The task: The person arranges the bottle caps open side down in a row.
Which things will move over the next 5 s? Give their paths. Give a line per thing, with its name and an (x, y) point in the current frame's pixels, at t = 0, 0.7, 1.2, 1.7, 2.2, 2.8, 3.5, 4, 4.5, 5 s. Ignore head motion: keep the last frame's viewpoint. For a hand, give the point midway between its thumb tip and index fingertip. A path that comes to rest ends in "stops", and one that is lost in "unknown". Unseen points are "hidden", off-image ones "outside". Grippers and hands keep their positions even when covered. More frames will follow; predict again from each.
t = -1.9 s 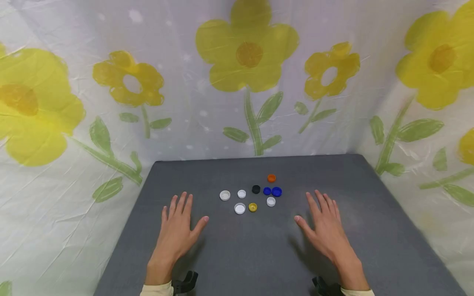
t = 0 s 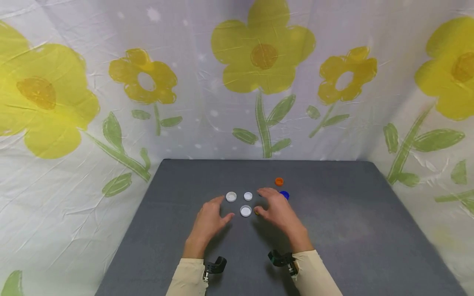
wide white bottle cap: (246, 211) (246, 211) (246, 211) (246, 210) (247, 207) (248, 209) (247, 211) (242, 207) (244, 210) (237, 215)
left hand: (225, 205) (237, 212) (238, 213) (240, 211) (240, 208) (239, 208) (239, 211) (235, 208) (236, 212) (230, 215)
right hand: (252, 200) (246, 207) (245, 211) (245, 210) (245, 207) (247, 209) (247, 211) (246, 209) (243, 210) (236, 216)

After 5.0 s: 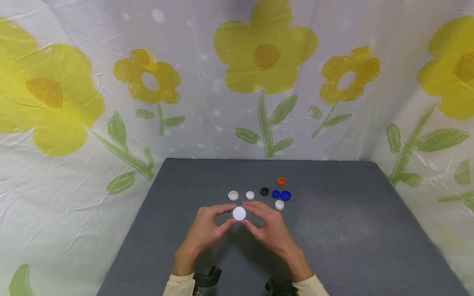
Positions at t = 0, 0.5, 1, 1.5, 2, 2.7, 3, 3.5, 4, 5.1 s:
wide white bottle cap: (239, 214) (228, 227) (223, 244) (222, 250) stops
left hand: (232, 214) (221, 227) (217, 243) (215, 249) (214, 251) (229, 209) (239, 202) (249, 203) (252, 210) (253, 206)
right hand: (238, 214) (226, 226) (222, 242) (221, 249) (221, 252) (254, 207) (261, 201) (262, 204) (259, 208) (257, 206)

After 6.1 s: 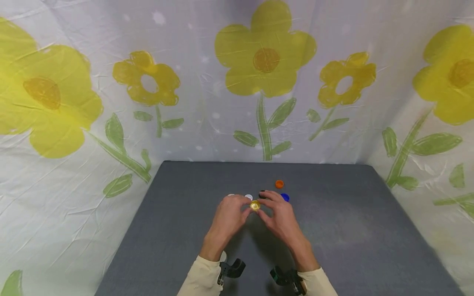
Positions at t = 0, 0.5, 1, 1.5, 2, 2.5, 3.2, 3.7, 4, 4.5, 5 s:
gold bottle cap: (255, 206) (254, 210) (254, 211) (252, 209) (253, 211) (255, 212) (246, 233) (241, 247) (241, 252) (240, 259) (240, 258)
left hand: (248, 206) (246, 209) (248, 211) (247, 211) (247, 212) (247, 211) (239, 232) (235, 247) (235, 251) (234, 257) (233, 243)
right hand: (252, 206) (250, 211) (251, 212) (253, 209) (250, 210) (251, 213) (243, 233) (238, 246) (239, 251) (238, 257) (246, 244)

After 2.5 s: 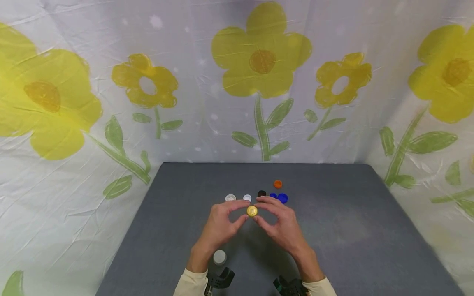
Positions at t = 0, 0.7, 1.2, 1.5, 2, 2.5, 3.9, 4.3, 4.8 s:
gold bottle cap: (253, 211) (244, 232) (239, 246) (240, 251) (239, 258) stops
left hand: (245, 210) (238, 232) (234, 246) (234, 251) (233, 257) (232, 243) (268, 203) (268, 207) (270, 209)
right hand: (249, 212) (241, 232) (237, 246) (237, 251) (237, 257) (244, 244) (280, 203) (276, 207) (275, 209)

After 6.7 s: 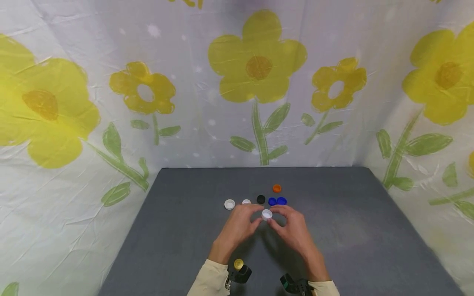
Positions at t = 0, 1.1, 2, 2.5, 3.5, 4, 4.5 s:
small white bottle cap: (267, 215) (261, 211) (263, 217) (262, 231) (258, 260) stops
left hand: (259, 213) (255, 212) (255, 215) (254, 232) (249, 260) (248, 254) (234, 223)
right hand: (264, 216) (263, 211) (261, 218) (260, 233) (256, 260) (256, 259) (252, 225)

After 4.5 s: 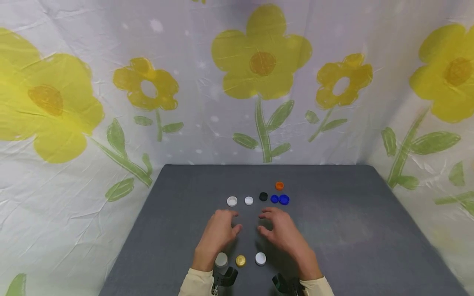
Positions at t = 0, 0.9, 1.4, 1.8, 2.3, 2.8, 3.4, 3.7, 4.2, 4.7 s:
off-white bottle cap: (232, 201) (232, 201) (232, 201) (231, 201) (231, 201) (234, 196) (241, 198) (245, 200) (252, 208) (257, 215)
left hand: (236, 220) (224, 198) (223, 198) (224, 200) (224, 202) (227, 198) (233, 199) (237, 201) (245, 208) (250, 214)
right hand: (254, 222) (235, 197) (231, 198) (231, 200) (231, 201) (234, 198) (240, 199) (244, 201) (251, 208) (255, 215)

